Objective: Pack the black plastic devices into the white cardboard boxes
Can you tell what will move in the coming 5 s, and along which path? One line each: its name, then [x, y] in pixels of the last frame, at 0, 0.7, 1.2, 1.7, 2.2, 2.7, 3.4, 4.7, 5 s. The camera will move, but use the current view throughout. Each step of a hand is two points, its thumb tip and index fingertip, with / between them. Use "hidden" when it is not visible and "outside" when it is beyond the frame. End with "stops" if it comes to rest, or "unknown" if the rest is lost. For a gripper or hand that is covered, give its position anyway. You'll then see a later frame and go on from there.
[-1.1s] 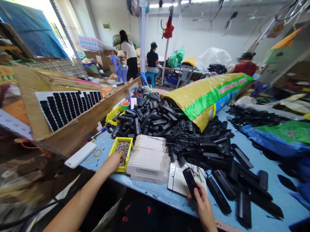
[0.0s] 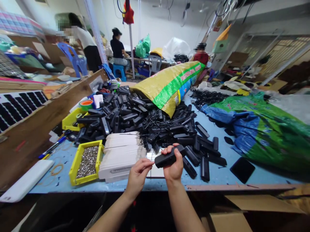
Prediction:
black plastic device: [169, 157] [164, 164] [164, 164] [164, 165] [172, 160] [172, 172] [165, 171] [165, 165] [164, 164]
small metal screw: [153, 164] [152, 169] [153, 171] hidden hidden hidden hidden hidden hidden
left hand: [153, 166]/[154, 164] [151, 170]/[147, 176] [151, 170]/[145, 173] [153, 172]/[154, 175] [139, 160]/[140, 159] [89, 166]/[92, 168] [91, 167]/[92, 170] [152, 171]/[142, 173] [153, 172]/[145, 174]
right hand: [176, 149]/[174, 146] [174, 153]/[173, 152] [174, 153]/[172, 153] [172, 154]/[171, 154] [181, 151]/[180, 151] [171, 165]/[173, 162] [159, 169]/[162, 165] [173, 154]/[172, 155] [171, 154]/[171, 155]

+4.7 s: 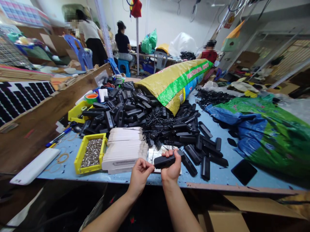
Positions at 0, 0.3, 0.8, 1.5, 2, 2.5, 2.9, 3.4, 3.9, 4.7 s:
black plastic device: [167, 160] [166, 160] [166, 163] [175, 160] [165, 158] stops
white cardboard box: hidden hidden hidden [124, 165] [123, 164] [136, 186] [139, 189] [141, 183] [137, 188] [136, 187]
left hand: [154, 166]/[144, 167] [154, 167]/[147, 168] [154, 169]/[155, 173] [122, 171]/[124, 163] [119, 173]/[123, 170] [138, 202]/[142, 168] [147, 196]/[147, 169] [149, 190]/[145, 160] [147, 185]/[144, 155] [133, 172]/[131, 156]
right hand: [175, 151]/[175, 152] [174, 151]/[173, 152] [174, 153]/[174, 154] [181, 151]/[182, 152] [165, 150]/[171, 147] [143, 182]/[145, 182] [156, 169]/[148, 164] [150, 174]/[146, 162] [149, 174]/[145, 166] [164, 165]/[159, 161]

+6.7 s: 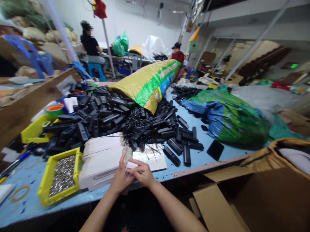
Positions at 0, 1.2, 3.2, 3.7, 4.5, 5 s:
white cardboard box: [130, 169] [199, 147] stops
left hand: [137, 172]/[127, 154] [152, 180]/[151, 168] [125, 193]/[127, 182] [113, 192]/[116, 182] [71, 177]/[74, 180] [88, 177]/[91, 174]
right hand: [133, 170]/[129, 166] [200, 150]/[202, 142] unknown

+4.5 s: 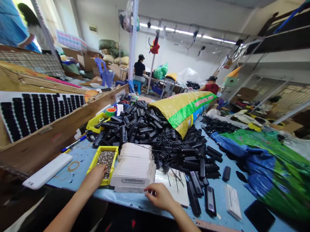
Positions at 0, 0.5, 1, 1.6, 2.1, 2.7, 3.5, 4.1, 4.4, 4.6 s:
black plastic device: hidden [162, 130] [173, 171] [181, 183] [182, 184] [176, 184] [180, 189] stops
white cardboard box: hidden hidden hidden hidden hidden [131, 181] [136, 202] [148, 212] [151, 216] [153, 210]
small metal screw: hidden [122, 175] [155, 181] [163, 188] [163, 189] hidden hidden hidden hidden hidden
left hand: [106, 169]/[106, 173] [123, 177]/[123, 175] [154, 180]/[152, 179] [164, 188]/[158, 184] [164, 189]/[158, 188] [128, 186]/[133, 178] [141, 196]/[145, 188] [150, 215]/[155, 195] [161, 215]/[154, 176] [160, 214]/[154, 175]
right hand: [147, 188]/[144, 185] [160, 134]/[162, 130] [172, 180]/[176, 170] [193, 174]/[191, 177] [192, 174]/[189, 178] [175, 176]/[174, 178] [168, 189]/[169, 182] [167, 198]/[161, 193] [163, 203]/[157, 193] [163, 198]/[158, 189]

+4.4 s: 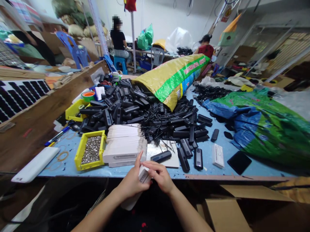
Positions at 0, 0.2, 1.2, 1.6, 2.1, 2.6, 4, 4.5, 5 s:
black plastic device: [161, 157] [161, 157] [150, 171] [144, 160] hidden hidden hidden hidden hidden
white cardboard box: [137, 184] [138, 179] [138, 175] [144, 159] [149, 159] [150, 156] [212, 154] stops
black plastic device: hidden hidden hidden hidden hidden hidden [169, 159] [162, 156] [168, 153]
small metal screw: hidden hidden hidden hidden hidden hidden [145, 157] [150, 161] hidden
left hand: [149, 180]/[140, 150] [149, 179]/[141, 149] [144, 177]/[136, 159] [147, 166]/[144, 151] [149, 166]/[147, 153] [152, 161]/[145, 143] [141, 157]/[141, 156] [152, 162]/[147, 158] [122, 163]/[127, 157]
right hand: [148, 171]/[142, 164] [148, 167]/[143, 160] [150, 170]/[155, 158] [162, 149]/[161, 149] [153, 155]/[150, 149] [145, 172]/[148, 154] [177, 149]/[174, 149] [173, 146]/[170, 147] [167, 146]/[173, 143]

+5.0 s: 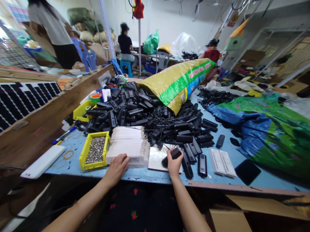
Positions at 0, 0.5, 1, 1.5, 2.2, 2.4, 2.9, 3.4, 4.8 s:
black plastic device: [171, 157] [171, 159] [171, 159] [171, 159] [170, 158] [171, 162] [141, 171] hidden hidden
white cardboard box: [128, 160] [133, 184] [128, 187] [137, 180] [136, 181] [126, 162] [141, 171] [147, 161] [146, 164]
left hand: [125, 165]/[129, 159] [140, 177]/[144, 171] [138, 188]/[142, 165] [148, 184]/[144, 154] [134, 166]/[132, 155] [125, 156]/[127, 152] [143, 177]/[138, 161] [149, 167]/[146, 150] [152, 166]/[146, 146]
right hand: [170, 150]/[177, 148] [143, 170]/[144, 158] [139, 180]/[143, 177] [149, 174]/[143, 163] [169, 166]/[161, 156] [170, 160]/[172, 151] [156, 166]/[155, 156] [175, 146]/[175, 146] [151, 162]/[147, 153]

